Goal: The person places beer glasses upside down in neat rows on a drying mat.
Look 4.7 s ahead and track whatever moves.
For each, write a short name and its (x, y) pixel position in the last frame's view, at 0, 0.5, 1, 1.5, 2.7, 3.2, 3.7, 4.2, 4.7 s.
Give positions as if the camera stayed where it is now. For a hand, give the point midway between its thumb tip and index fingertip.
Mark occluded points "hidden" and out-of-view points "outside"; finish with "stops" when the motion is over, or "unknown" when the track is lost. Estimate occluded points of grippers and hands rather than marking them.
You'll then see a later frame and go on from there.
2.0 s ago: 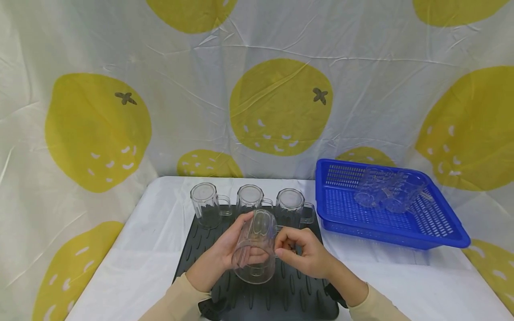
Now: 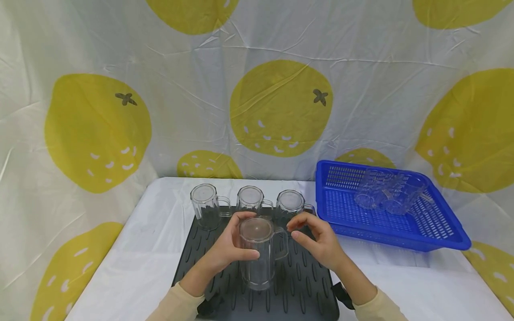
clear beer mug: (258, 252) (258, 251) (260, 253) (258, 254) (209, 256) (200, 257) stops
left hand: (262, 233) (263, 240) (264, 244) (263, 244) (210, 245) (202, 246) stops
right hand: (296, 232) (294, 232) (286, 235) (281, 238) (231, 243) (221, 247) (217, 250) stops

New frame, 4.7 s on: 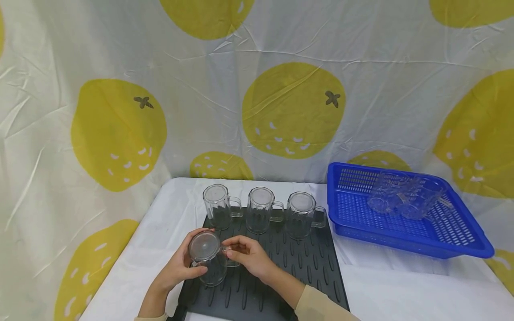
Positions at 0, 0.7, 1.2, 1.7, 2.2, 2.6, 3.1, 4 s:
left hand: (212, 248) (203, 262) (206, 273) (209, 282) (209, 285) stops
right hand: (229, 250) (245, 239) (284, 225) (343, 206) (397, 189) (417, 187) (413, 189) (408, 194)

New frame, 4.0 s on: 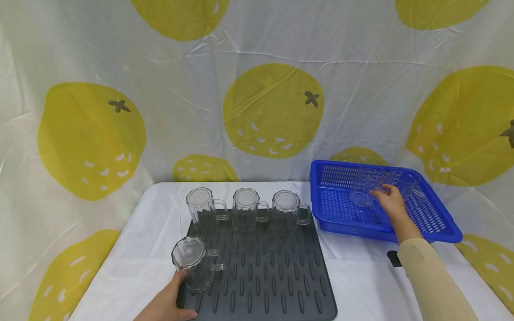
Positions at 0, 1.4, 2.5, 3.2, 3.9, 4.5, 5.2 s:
clear beer mug: (365, 187) (362, 191) (367, 198) (368, 185) (352, 172) (327, 176) (301, 192)
right hand: (386, 188) (378, 194) (387, 187) (392, 179) (381, 167) (360, 170) (334, 185)

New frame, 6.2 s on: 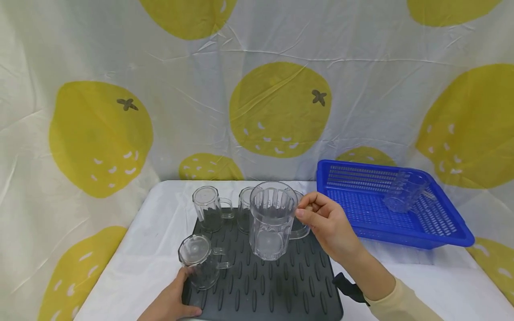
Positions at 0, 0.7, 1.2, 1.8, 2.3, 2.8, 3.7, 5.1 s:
clear beer mug: (271, 220) (264, 228) (267, 229) (262, 239) (256, 251) (257, 263) (259, 269) (259, 275)
left hand: (201, 290) (167, 251) (239, 248) (267, 258) (269, 252) (273, 244) (271, 249) (262, 254)
right hand: (304, 213) (294, 220) (297, 221) (291, 234) (287, 252) (285, 266) (289, 271) (292, 227)

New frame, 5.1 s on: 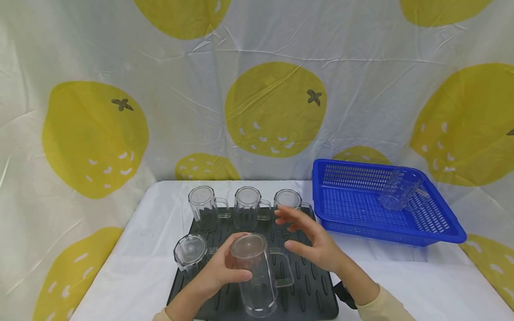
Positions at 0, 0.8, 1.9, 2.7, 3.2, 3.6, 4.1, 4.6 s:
clear beer mug: (255, 274) (252, 258) stops
left hand: (258, 253) (254, 250) (256, 249) (254, 245) (254, 247) (255, 249) (255, 246) (254, 241)
right hand: (287, 226) (278, 237) (275, 247) (271, 245) (271, 245) (273, 247) (272, 246) (274, 241)

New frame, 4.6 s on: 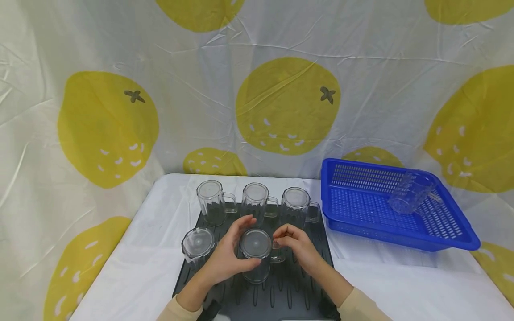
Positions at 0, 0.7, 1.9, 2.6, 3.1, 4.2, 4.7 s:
left hand: (262, 238) (241, 259) (190, 276) (198, 283) (200, 283) (202, 284) unknown
right hand: (281, 239) (307, 228) (344, 212) (362, 199) (385, 185) (450, 176) (448, 183)

